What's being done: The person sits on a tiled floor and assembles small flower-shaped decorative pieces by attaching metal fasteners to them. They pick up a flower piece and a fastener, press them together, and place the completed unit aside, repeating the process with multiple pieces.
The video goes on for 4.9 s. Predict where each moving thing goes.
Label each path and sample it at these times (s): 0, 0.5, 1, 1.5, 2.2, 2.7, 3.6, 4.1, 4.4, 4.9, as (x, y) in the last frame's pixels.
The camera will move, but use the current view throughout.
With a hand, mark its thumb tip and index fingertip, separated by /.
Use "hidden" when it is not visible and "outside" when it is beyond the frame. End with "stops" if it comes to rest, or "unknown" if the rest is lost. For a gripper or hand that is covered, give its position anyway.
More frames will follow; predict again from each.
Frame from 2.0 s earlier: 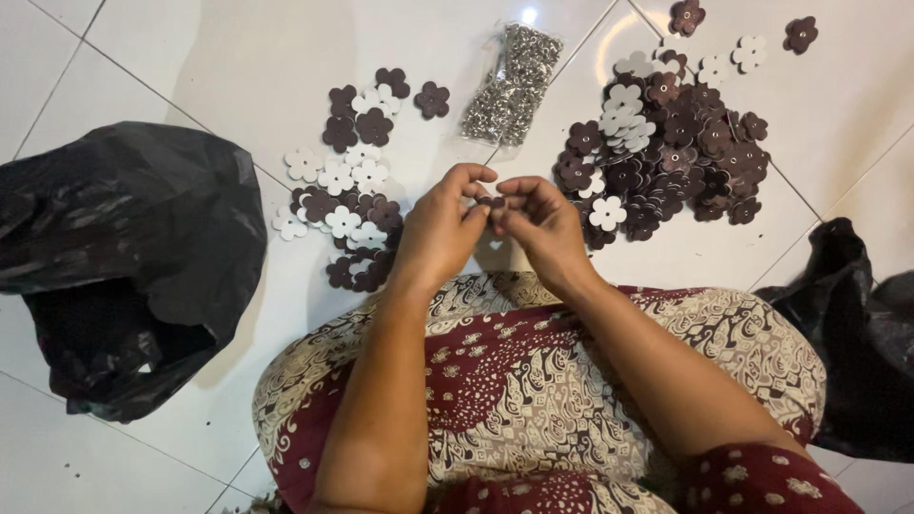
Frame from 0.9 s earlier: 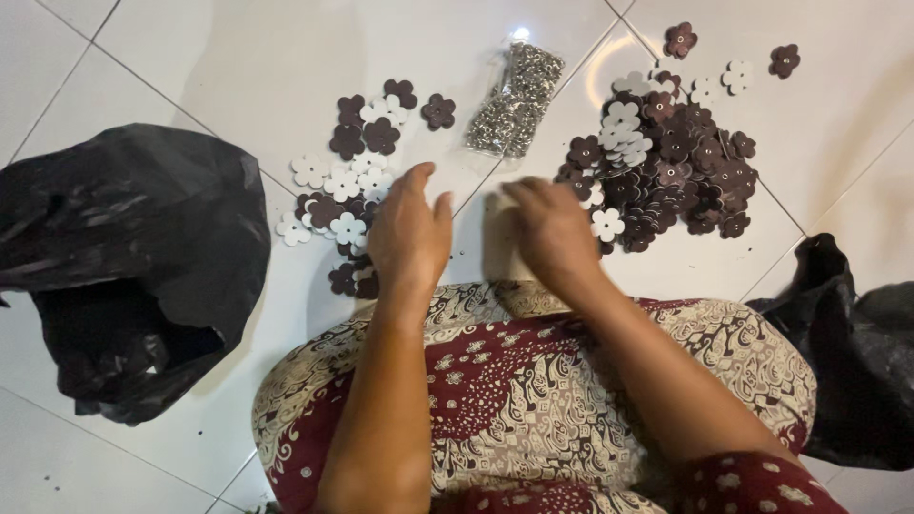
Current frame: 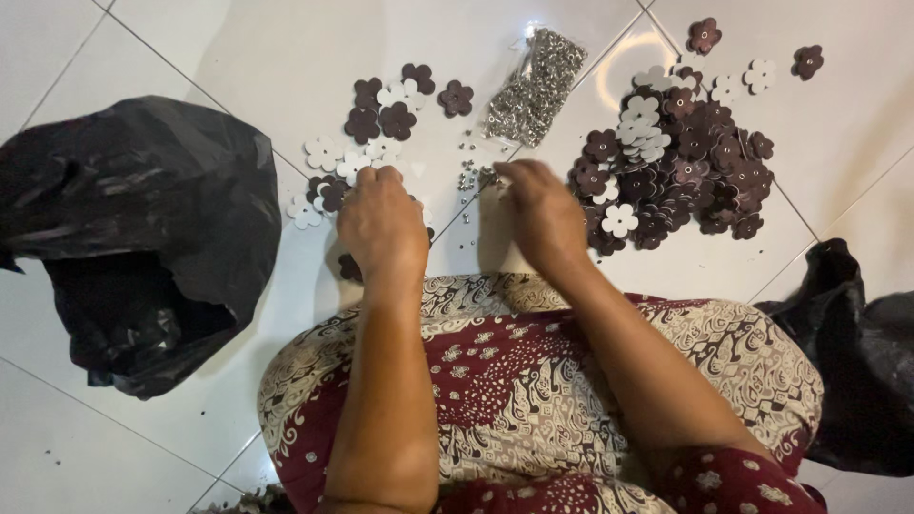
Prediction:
brown flower piece: hidden (445, 185) (473, 187) (496, 197) (501, 199) (501, 198) (499, 214) hidden hidden hidden
small metal fastener: hidden hidden (502, 231) (502, 216) (496, 208) hidden hidden hidden hidden hidden
left hand: (415, 208)/(391, 188) (444, 175)/(439, 170) (460, 195)/(464, 169) (489, 201)/(495, 176) (490, 204)/(500, 180) (490, 206)/(500, 182) (499, 217)/(497, 192) (423, 196)/(413, 164) (395, 215)/(411, 210) (402, 226)/(413, 219)
right hand: (508, 186)/(496, 152) (499, 232)/(492, 218) (509, 221)/(512, 217) (512, 225)/(506, 214) (506, 216)/(502, 204) (511, 211)/(509, 206) (506, 221)/(505, 201) (596, 188)/(597, 166) (526, 215)/(527, 205) (511, 225)/(515, 217)

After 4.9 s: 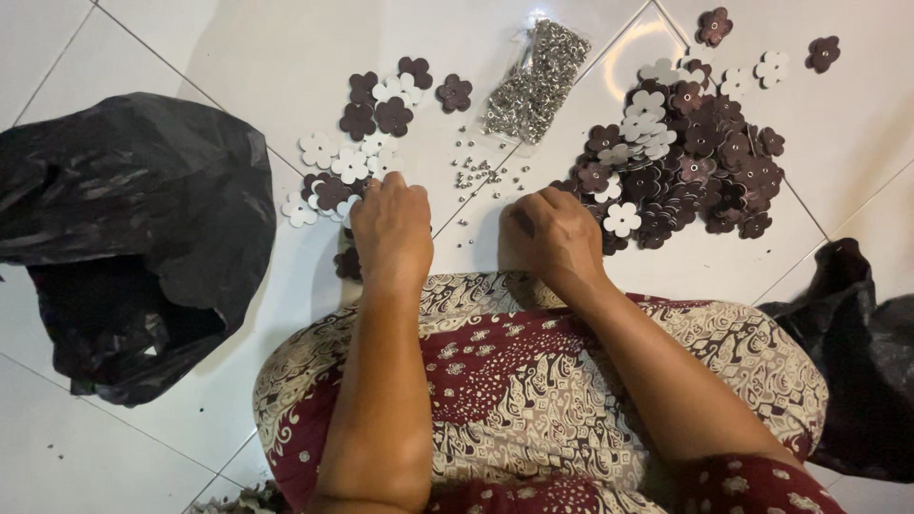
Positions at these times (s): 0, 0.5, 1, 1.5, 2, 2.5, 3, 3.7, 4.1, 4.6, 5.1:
brown flower piece: hidden (452, 190) (454, 187) (485, 201) (488, 206) (490, 209) (484, 215) hidden hidden hidden hidden
left hand: (403, 221)/(414, 213) (448, 196)/(439, 191) (447, 183)/(441, 173) (477, 207)/(480, 190) (481, 213)/(487, 197) (487, 221)/(491, 200) (482, 221)/(476, 205) (432, 199)/(414, 177) (404, 210)/(409, 198) (406, 196)/(410, 176) (412, 197)/(416, 203)
right hand: (513, 220)/(517, 212) (509, 223)/(513, 213) (494, 230)/(499, 222) (496, 218)/(502, 216) (497, 221)/(504, 213) (500, 219)/(504, 199) (501, 227)/(501, 202) (624, 156)/(626, 147) (522, 208)/(513, 193) (514, 203)/(509, 191) (502, 213)/(496, 206)

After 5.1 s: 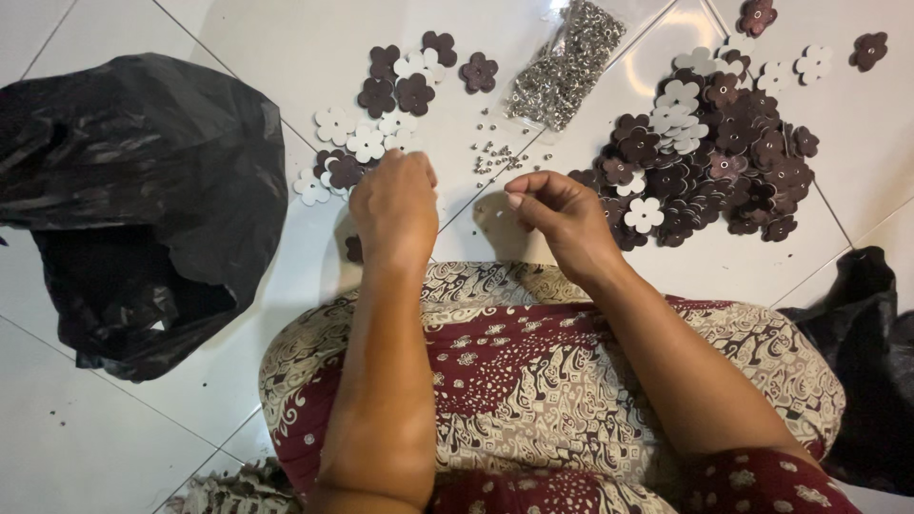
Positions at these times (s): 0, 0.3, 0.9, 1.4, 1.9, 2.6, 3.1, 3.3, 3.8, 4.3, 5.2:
brown flower piece: hidden (481, 176) (503, 185) (511, 189) (500, 182) hidden hidden hidden hidden hidden hidden
brown flower piece: hidden hidden hidden hidden hidden hidden hidden (470, 177) (482, 189) (497, 190) (504, 178)
left hand: (423, 180)/(427, 186) (475, 163)/(474, 155) (496, 182)/(502, 164) (500, 191)/(509, 176) (501, 188)/(506, 159) (414, 201)/(416, 175) (416, 197)/(421, 192) (479, 191)/(467, 176) (479, 168)/(477, 136) (498, 172)/(500, 138) (494, 189)/(493, 132)
right hand: (513, 201)/(508, 194) (511, 200)/(509, 193) (510, 196)/(513, 190) (510, 192)/(522, 179) (518, 196)/(519, 176) (633, 151)/(639, 140) (553, 159)/(555, 146) (548, 157)/(548, 146) (525, 183)/(525, 177) (504, 206)/(505, 191) (509, 184)/(522, 175)

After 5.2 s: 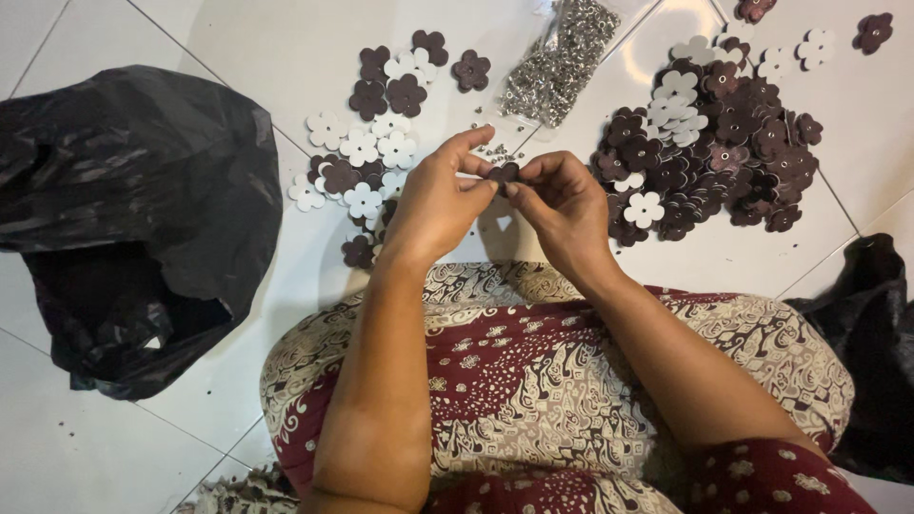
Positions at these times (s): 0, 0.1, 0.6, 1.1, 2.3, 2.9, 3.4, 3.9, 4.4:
brown flower piece: hidden hidden hidden hidden hidden (484, 169) (501, 175) stops
left hand: (493, 186)/(490, 128) (493, 186)/(488, 129) (501, 191)/(504, 144) (502, 184)/(492, 128) (437, 200)/(443, 200) (482, 170)/(484, 144) (496, 183)/(500, 158) (496, 190)/(509, 161) (494, 190)/(499, 156)
right hand: (508, 181)/(521, 170) (509, 182)/(521, 170) (512, 183)/(525, 171) (517, 184)/(520, 162) (537, 179)/(542, 172) (529, 182)/(529, 178) (513, 188)/(516, 179) (511, 188)/(530, 175) (517, 186)/(514, 173)

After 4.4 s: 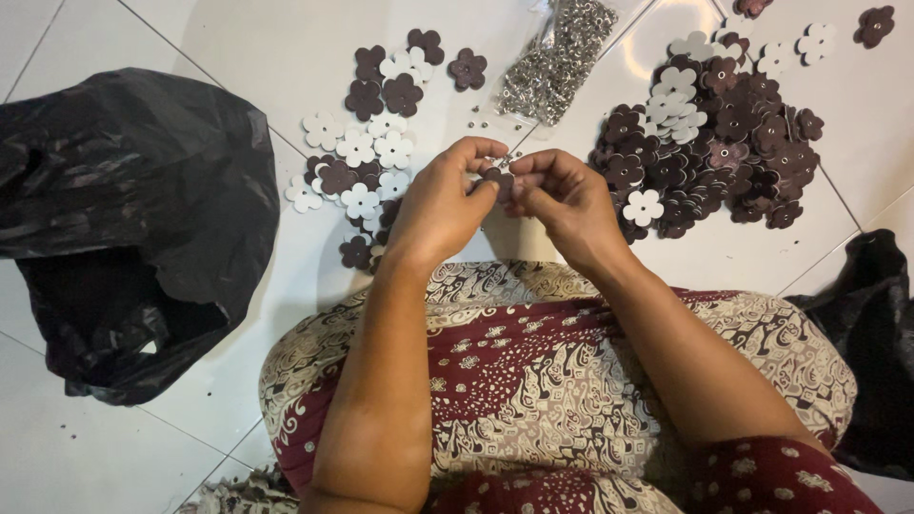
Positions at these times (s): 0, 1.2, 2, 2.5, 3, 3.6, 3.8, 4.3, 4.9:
brown flower piece: (498, 180) hidden (666, 121) stops
brown flower piece: hidden hidden hidden (467, 146) (481, 158) (505, 172) stops
left hand: (493, 188)/(498, 154) (422, 203)/(419, 174) (431, 194)/(430, 193) (463, 146)/(464, 130) (476, 158)/(462, 117) (488, 172)/(493, 123) (491, 173)/(498, 122) (494, 176)/(507, 125) (493, 182)/(511, 133)
right hand: (517, 184)/(513, 171) (612, 131)/(622, 127) (545, 173)/(538, 157) (550, 179)/(539, 162) (540, 179)/(535, 166) (512, 188)/(514, 175) (513, 187)/(516, 178) (512, 185)/(529, 176) (511, 187)/(519, 172)

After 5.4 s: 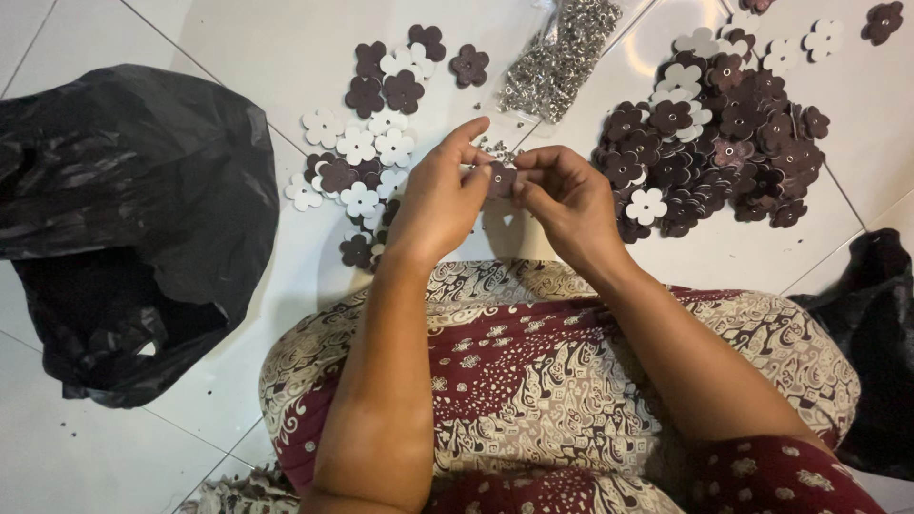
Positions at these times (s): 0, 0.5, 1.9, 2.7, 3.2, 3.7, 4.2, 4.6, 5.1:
brown flower piece: hidden hidden hidden (476, 171) (493, 174) (500, 180) (500, 185) hidden hidden
left hand: (482, 173)/(478, 126) (496, 190)/(501, 132) (392, 194)/(392, 171) (463, 177)/(467, 152) (487, 183)/(494, 158) (486, 196)/(497, 177) (500, 188)/(506, 163) (411, 192)/(395, 158) (409, 180)/(409, 170)
right hand: (520, 185)/(516, 165) (512, 190)/(516, 164) (502, 218)/(497, 200) (505, 191)/(507, 185) (502, 188)/(507, 182) (499, 190)/(510, 163) (509, 192)/(512, 166) (645, 179)/(650, 133) (537, 379)/(513, 360)

